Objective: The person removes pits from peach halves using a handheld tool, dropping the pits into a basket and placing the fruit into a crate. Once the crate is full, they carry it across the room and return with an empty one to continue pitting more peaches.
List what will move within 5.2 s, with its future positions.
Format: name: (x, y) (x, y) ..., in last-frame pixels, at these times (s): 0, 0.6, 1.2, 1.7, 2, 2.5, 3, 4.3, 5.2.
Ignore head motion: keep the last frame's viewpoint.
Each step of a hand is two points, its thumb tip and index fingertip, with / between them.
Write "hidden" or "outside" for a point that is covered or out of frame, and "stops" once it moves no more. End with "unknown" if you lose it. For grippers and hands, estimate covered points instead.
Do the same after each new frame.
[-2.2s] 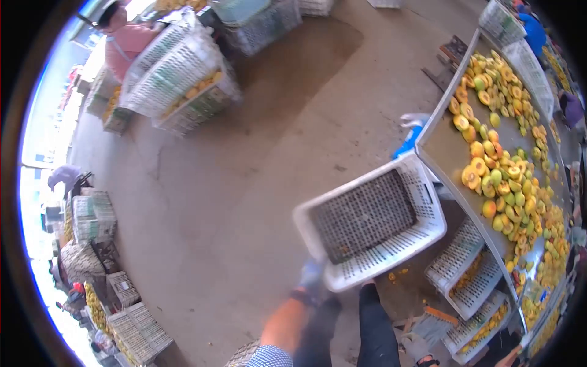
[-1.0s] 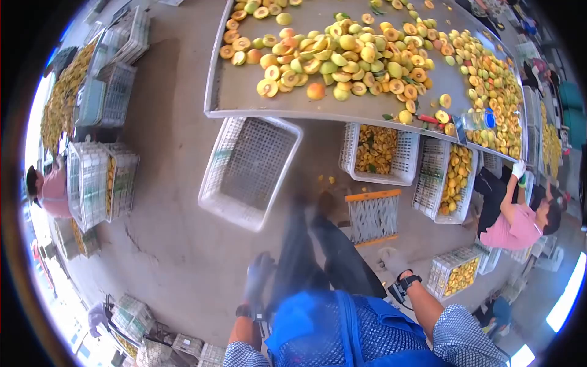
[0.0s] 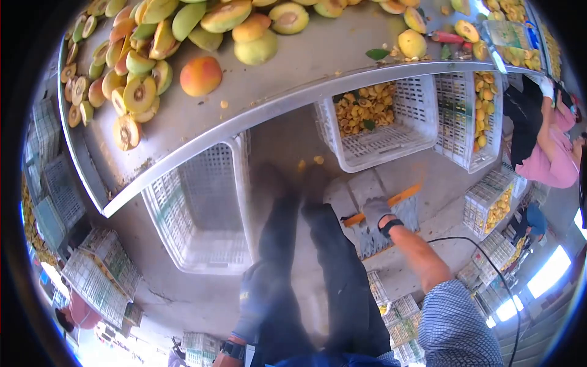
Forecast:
folding stool with orange bars: (385, 223) (393, 223) (396, 214) (359, 200) (363, 189) (369, 172) stops
red-handled pitting tool: (446, 38) (446, 38) (446, 38) (446, 38) (446, 38) (438, 36) outside (378, 137) (358, 137)
yellow peach half: hidden hidden hidden hidden hidden hidden hidden (386, 173) (382, 139)
left hand: (278, 283)/(267, 265) (277, 262)/(265, 247) (384, 103)/(373, 68) (375, 88)/(371, 63) (380, 85)/(371, 66) (379, 87)/(363, 66) (372, 90)/(368, 71) (382, 181)/(390, 149) (380, 136)/(382, 129)
right hand: (364, 214)/(365, 209) (426, 202)/(427, 199) (378, 202)/(373, 200) (364, 196)/(354, 193) (360, 191)/(355, 190) (476, 70)/(475, 62) (431, 23)/(439, 8) (395, 182)/(402, 168) (383, 161)/(384, 149)

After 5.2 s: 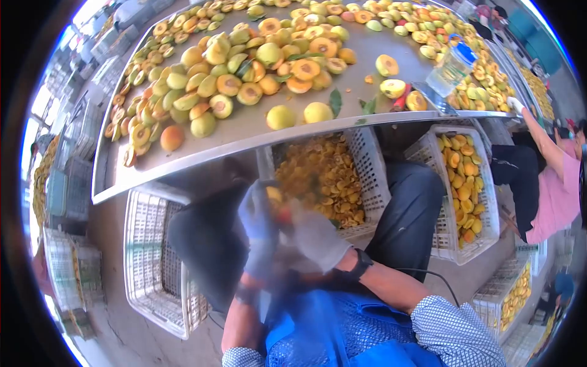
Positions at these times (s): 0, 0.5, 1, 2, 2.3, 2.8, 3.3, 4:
red-handled pitting tool: (284, 215) (287, 219) (289, 214) (291, 224) (289, 224) (294, 226) (326, 204) (307, 235)
yellow peach half: (273, 195) (275, 202) (277, 195) (285, 205) (281, 204) (290, 206) (158, 211) (190, 238)
left hand: (259, 183)/(276, 187) (263, 183)/(277, 190) (259, 187)/(276, 185) (280, 188)/(288, 199) (279, 190)/(288, 198) (284, 191)/(297, 203) (162, 208)/(153, 199) (199, 238)/(198, 239)
right hand: (283, 223)/(290, 214) (276, 230)/(282, 216) (280, 224)/(288, 214) (279, 233)/(287, 220) (277, 232)/(283, 223) (281, 229)/(287, 243) (311, 208)/(314, 214) (294, 245)/(304, 236)

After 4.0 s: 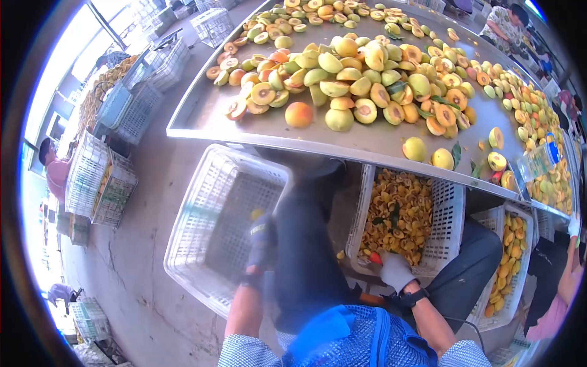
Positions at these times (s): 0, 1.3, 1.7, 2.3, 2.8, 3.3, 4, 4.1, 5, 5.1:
red-handled pitting tool: (374, 258) (401, 221) (407, 225) (398, 232) (389, 236) (391, 239) (417, 233) (413, 229) (405, 213) (407, 214)
red-orange peach half: (298, 115) (378, 207) (385, 213) (385, 214) (375, 212) (382, 217) (260, 185) stops
green-yellow peach half: (339, 119) (339, 119) (339, 119) (339, 119) (339, 119) (339, 119) (339, 119) (339, 119) (387, 196) (397, 199)
left hand: (276, 222)/(272, 222) (377, 193)/(386, 189) (391, 199)/(394, 195) (397, 201)/(401, 201) (398, 201)/(395, 204) (406, 209)/(403, 209) (303, 175)/(296, 161) (292, 160)/(282, 143) (393, 184)/(392, 175) (402, 185)/(401, 179)
right hand: (370, 265)/(380, 260) (392, 232)/(392, 233) (400, 231)/(403, 229) (393, 240)/(398, 231) (384, 245)/(390, 232) (384, 243)/(380, 248) (417, 236)/(404, 248) (411, 234)/(400, 246) (402, 222)/(406, 218) (403, 224)/(406, 218)

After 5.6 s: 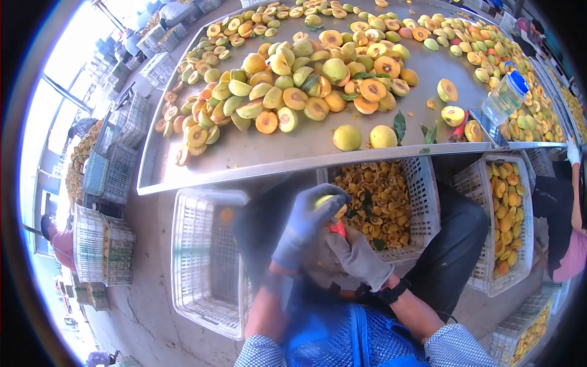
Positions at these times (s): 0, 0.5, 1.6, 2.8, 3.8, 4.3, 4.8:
red-handled pitting tool: (338, 227) (331, 236) (365, 218) (360, 218) (352, 238) (354, 240) (373, 218)
yellow peach half: (347, 138) (347, 138) (347, 138) (348, 206) (347, 222) (357, 223) hidden
left hand: (342, 199)/(347, 198) (343, 208)/(345, 207) (311, 147)/(301, 128) (335, 186)/(353, 190) (363, 213)/(362, 218) (348, 196)/(369, 209) (231, 167)/(219, 160)
right hand: (329, 235)/(329, 240) (327, 239)/(327, 251) (366, 222)/(361, 239) (355, 225)/(361, 220) (347, 242)/(342, 247) (358, 245)/(351, 264) (373, 223)/(364, 241)

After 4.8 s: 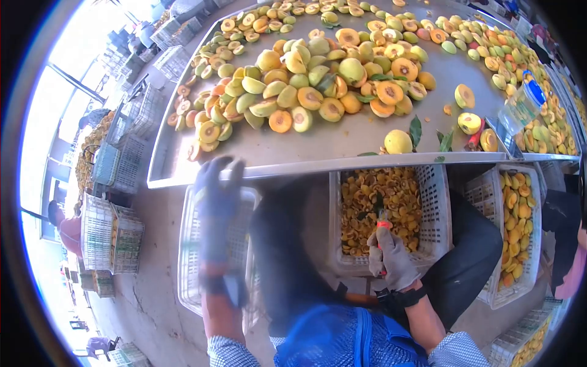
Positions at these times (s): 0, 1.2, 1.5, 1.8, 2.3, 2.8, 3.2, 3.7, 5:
red-handled pitting tool: (383, 225) (352, 219) (353, 229) (356, 231) (390, 226) (356, 255) (333, 260) (355, 241) (357, 223)
white basket of peach pits: (389, 217) (389, 217) (389, 217) (389, 217) (389, 217) (387, 218) (368, 223) (372, 219) (378, 221)
orange peach half: (281, 121) (343, 205) (351, 212) (355, 215) (329, 212) hidden hidden hidden (244, 252)
pale yellow peach half: (301, 119) (301, 119) (301, 119) (301, 119) (301, 119) (301, 119) (301, 119) (301, 119) (342, 204)
left hand: (242, 167)/(230, 159) (324, 177)/(349, 192) (357, 191)/(354, 210) (359, 199)/(366, 211) (311, 187)/(336, 199) (232, 223)/(229, 221) (222, 238)/(221, 238) (218, 195)/(214, 190) (325, 193)/(338, 185)
right hand: (383, 229)/(373, 247) (347, 229)/(359, 220) (344, 237)/(349, 233) (352, 236)/(347, 252) (394, 232)/(378, 246) (357, 261)/(364, 258) (328, 268)/(333, 261) (347, 252)/(357, 247) (349, 232)/(357, 224)

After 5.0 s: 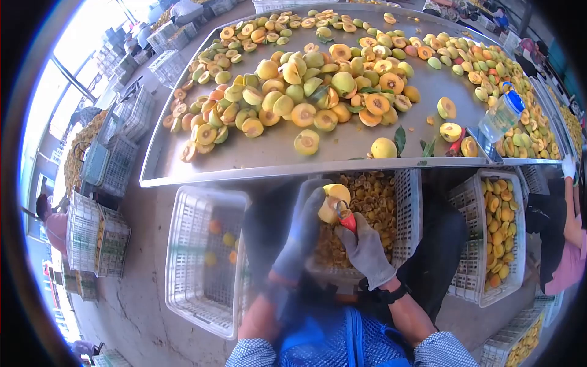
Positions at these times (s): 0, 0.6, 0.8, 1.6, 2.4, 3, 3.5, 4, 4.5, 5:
red-handled pitting tool: (348, 220) (346, 225) (347, 226) (341, 231) (344, 234) (341, 233) (347, 236) (357, 236) (362, 233) (369, 212)
pale yellow peach half: (333, 203) (333, 209) (336, 213) (334, 216) (341, 214) (347, 221) (355, 220) (299, 208) hidden hidden
yellow-green peach half: (306, 142) (306, 142) (306, 142) (306, 142) (306, 142) (306, 142) (306, 142) (306, 142) (309, 136) (343, 208)
left hand: (318, 191)/(330, 185) (320, 195)/(325, 192) (324, 193)/(327, 196) (328, 195)/(346, 197) (353, 209)/(353, 207) (353, 203)/(358, 209) (351, 197)/(363, 208) (284, 185)/(297, 189) (312, 140)/(300, 123) (332, 192)/(345, 196)
right hand: (341, 228)/(347, 222) (339, 231)/(345, 227) (340, 232)/(348, 228) (333, 237)/(326, 237) (333, 239)/(329, 244) (343, 236)/(338, 259) (341, 240)/(336, 257) (360, 241)/(356, 257) (358, 241)/(354, 253) (367, 216)/(356, 232)

